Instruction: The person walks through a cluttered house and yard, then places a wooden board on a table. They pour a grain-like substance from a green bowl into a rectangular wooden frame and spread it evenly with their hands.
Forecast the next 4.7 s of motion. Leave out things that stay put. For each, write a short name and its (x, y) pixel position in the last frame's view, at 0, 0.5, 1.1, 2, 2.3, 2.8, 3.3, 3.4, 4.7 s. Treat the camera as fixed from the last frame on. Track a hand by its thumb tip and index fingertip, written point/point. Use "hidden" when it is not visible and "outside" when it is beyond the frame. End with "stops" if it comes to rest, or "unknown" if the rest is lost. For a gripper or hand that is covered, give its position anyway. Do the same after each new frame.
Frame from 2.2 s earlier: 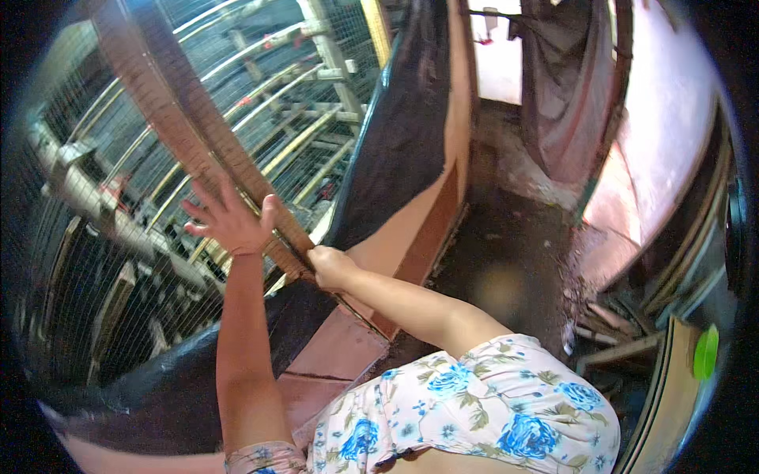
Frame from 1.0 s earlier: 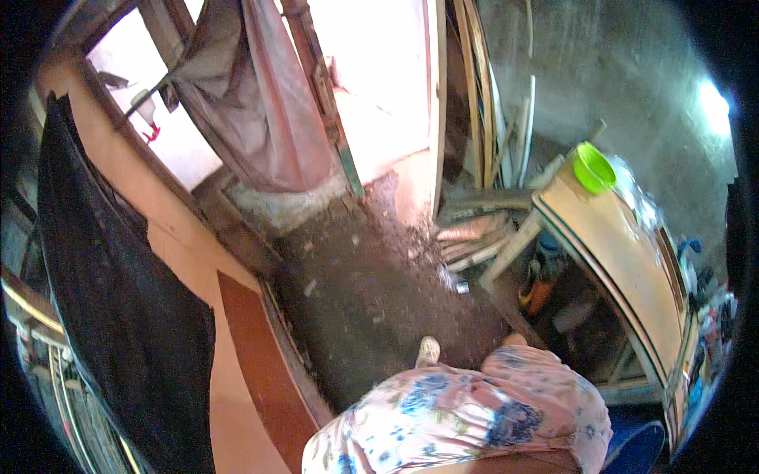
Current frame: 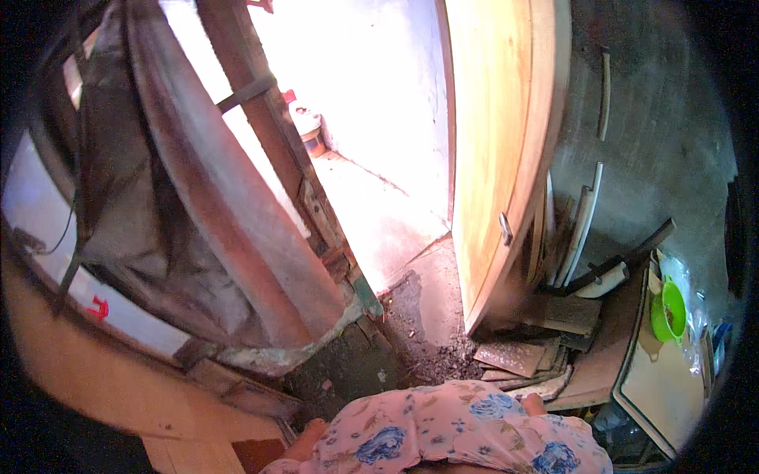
left hand: (331, 424)/(326, 425) (382, 247)/(378, 240) (357, 258)/(350, 260) (319, 210)/(316, 216) (312, 197)/(311, 202) (274, 173)/(273, 177) (262, 95)/(265, 96) (254, 86)/(259, 84) (241, 104)/(243, 106)
right hand: (521, 406)/(524, 404) (491, 315)/(495, 309) (448, 221)/(449, 219) (407, 165)/(410, 166) (363, 144)/(366, 145) (342, 142)/(347, 143) (309, 125)/(311, 125) (291, 120)/(292, 120) (276, 99)/(279, 97)

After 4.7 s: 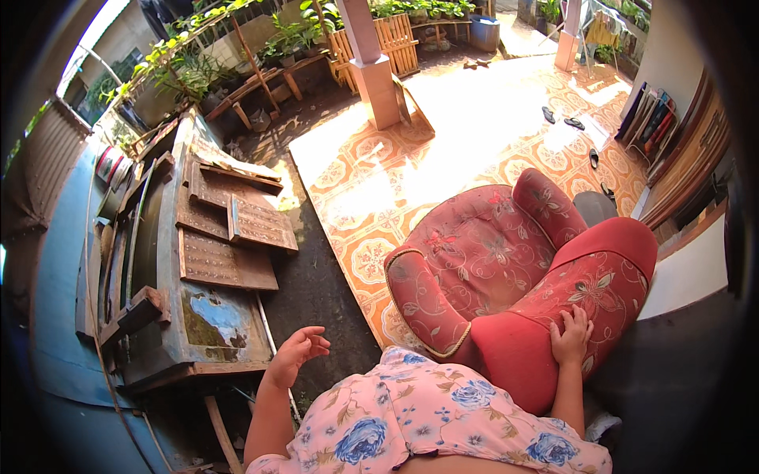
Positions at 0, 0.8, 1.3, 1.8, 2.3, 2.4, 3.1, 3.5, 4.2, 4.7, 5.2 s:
tan wooden board: (414, 108) (414, 108) (414, 108) (414, 108) (414, 108) (414, 108) (395, 103) (403, 107) (429, 107) (413, 104) (389, 148)
dark gray board: hidden hidden hidden hidden hidden hidden hidden hidden (425, 109) (395, 112) (358, 117)
left hand: (308, 343)/(323, 331) (288, 225)/(287, 232) (354, 149)/(353, 153) (367, 121)/(366, 126) (377, 104)/(375, 109) (383, 98)/(381, 103) (405, 97)/(395, 103) (409, 98)/(406, 100) (427, 96)/(424, 98) (423, 90)/(417, 97) (392, 111)/(392, 123)
right hand: (556, 328)/(567, 315) (530, 295)/(546, 296) (455, 256)/(471, 261) (480, 123)/(485, 125) (433, 79)/(432, 80) (429, 76)/(427, 77) (402, 78)/(395, 81) (401, 89)/(400, 90) (422, 87)/(422, 88) (413, 81)/(413, 84) (357, 91)/(345, 94)

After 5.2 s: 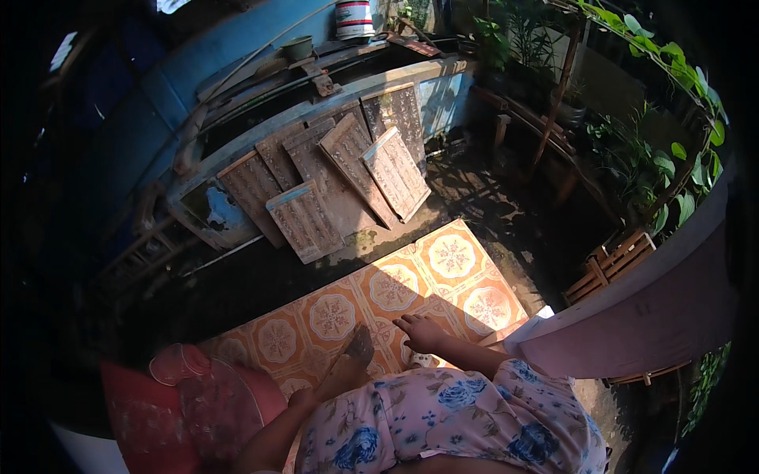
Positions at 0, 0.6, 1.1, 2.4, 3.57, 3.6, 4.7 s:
tan wooden board: (339, 380) (311, 341) (324, 324) (346, 340) (258, 347) (252, 347) (180, 364)
dark gray board: (358, 345) (316, 290) (309, 260) (262, 286) (200, 321) (195, 320) (136, 346)
slatted wooden panel with teal edge: (396, 174) (396, 174) (396, 174) (346, 210) (186, 232) (183, 232) (136, 273)
left hand: (328, 401)/(317, 395) (295, 346)/(288, 347) (303, 307)/(293, 314) (303, 299)/(300, 315) (219, 321)/(222, 333) (215, 320)/(217, 332) (143, 339)/(145, 347)
right hand: (406, 346)/(396, 323) (434, 238)/(432, 223) (397, 170)/(390, 164) (336, 172)/(331, 169) (168, 215)/(166, 208) (165, 216)/(163, 209) (122, 262)/(119, 257)

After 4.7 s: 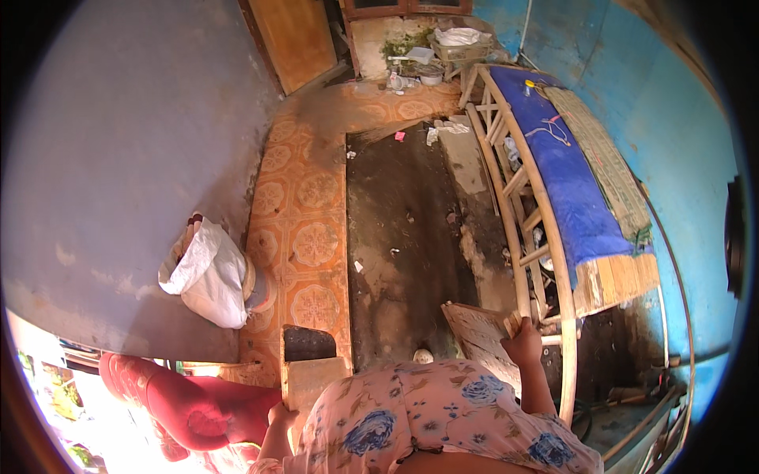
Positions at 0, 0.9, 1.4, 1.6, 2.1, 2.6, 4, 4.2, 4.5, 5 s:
tan wooden board: (311, 384) (280, 230) (270, 159) (271, 147) (269, 104) (282, 78) (326, 38) (327, 37) (328, 35) (332, 32)
dark gray board: (308, 344) (282, 209) (270, 147) (271, 135) (275, 95) (287, 72) (337, 35) stops
slatted wooden panel with teal edge: (484, 339) (397, 129) (353, 77) (346, 66) (341, 50) (330, 32) (356, 18) (365, 22) (380, 32) (386, 34)
left hand: (301, 411)/(290, 405) (275, 245)/(266, 250) (262, 169)/(254, 175) (262, 156)/(256, 162) (261, 107)/(256, 112) (272, 81)/(268, 84) (312, 37)/(310, 38) (314, 35)/(313, 36) (317, 32)/(315, 33) (321, 29)/(319, 29)
right hand: (506, 342)/(523, 328) (415, 132)/(425, 124) (367, 80)/(377, 72) (360, 69)/(370, 63) (349, 53)/(357, 49) (335, 34)/(341, 32) (364, 16)/(371, 16) (376, 18)/(384, 19) (395, 26)/(402, 27) (400, 29)/(408, 26)

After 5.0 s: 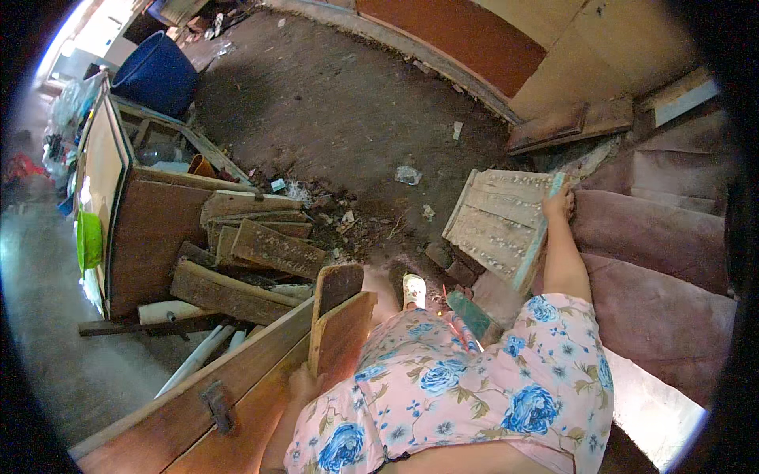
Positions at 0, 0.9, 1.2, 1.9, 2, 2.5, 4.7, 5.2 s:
tan wooden board: (340, 337) (335, 318) (365, 232) (508, 166) (511, 172) (508, 177) outside outside
dark gray board: (338, 287) hidden hidden (473, 230) (473, 232) (476, 236) hidden hidden
slatted wooden panel with teal edge: (504, 225) (554, 223) (554, 223) (554, 223) (554, 223) (554, 223) hidden hidden
left hand: (325, 377)/(309, 373) (280, 331)/(270, 315) (261, 317)/(251, 302) (260, 347)/(252, 336) (258, 348)/(249, 337) (247, 345)/(249, 345) unknown
right hand: (547, 196)/(568, 181) (346, 312)/(345, 308) (400, 227)/(405, 217) (518, 195)/(526, 202) (520, 200)/(529, 208) (526, 214)/(538, 215) outside outside

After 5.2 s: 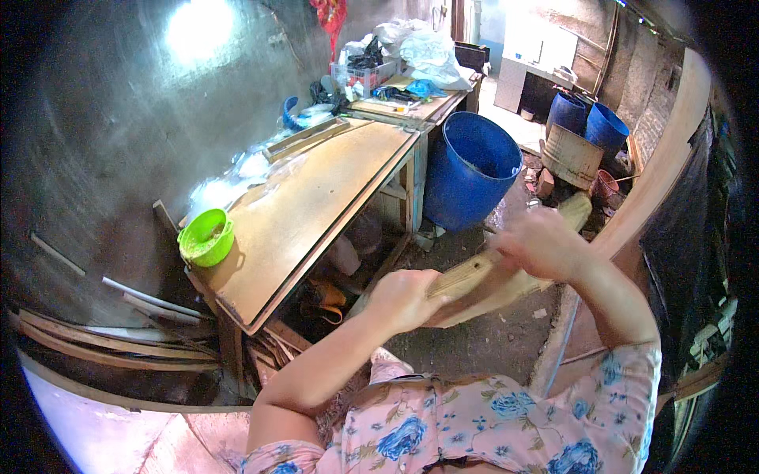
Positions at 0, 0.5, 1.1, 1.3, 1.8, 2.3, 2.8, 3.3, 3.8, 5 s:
tan wooden board: (498, 278) (376, 172) (323, 191) (320, 212) (322, 213) (320, 206) (321, 197) stops
rectangular wooden frame: (306, 139) (306, 139) (306, 139) (306, 139) (306, 139) (306, 139) (306, 139) (303, 144) (294, 150) (303, 188)
left hand: (446, 300)/(439, 279) (340, 210)/(339, 213) (291, 236)/(295, 240) (284, 263)/(292, 264) (279, 268)/(280, 276) (296, 257)/(277, 261) (316, 222)/(291, 221) (317, 220)/(293, 218) (312, 214)/(291, 213) (291, 231)/(264, 236)
right hand: (512, 256)/(514, 251) (323, 156)/(314, 153) (271, 194)/(253, 193) (367, 175)/(367, 155) (378, 197)/(383, 197) (381, 197)/(383, 199) (363, 153)/(364, 152) (324, 140)/(324, 140) (332, 147)/(328, 145) (359, 164)/(357, 153)

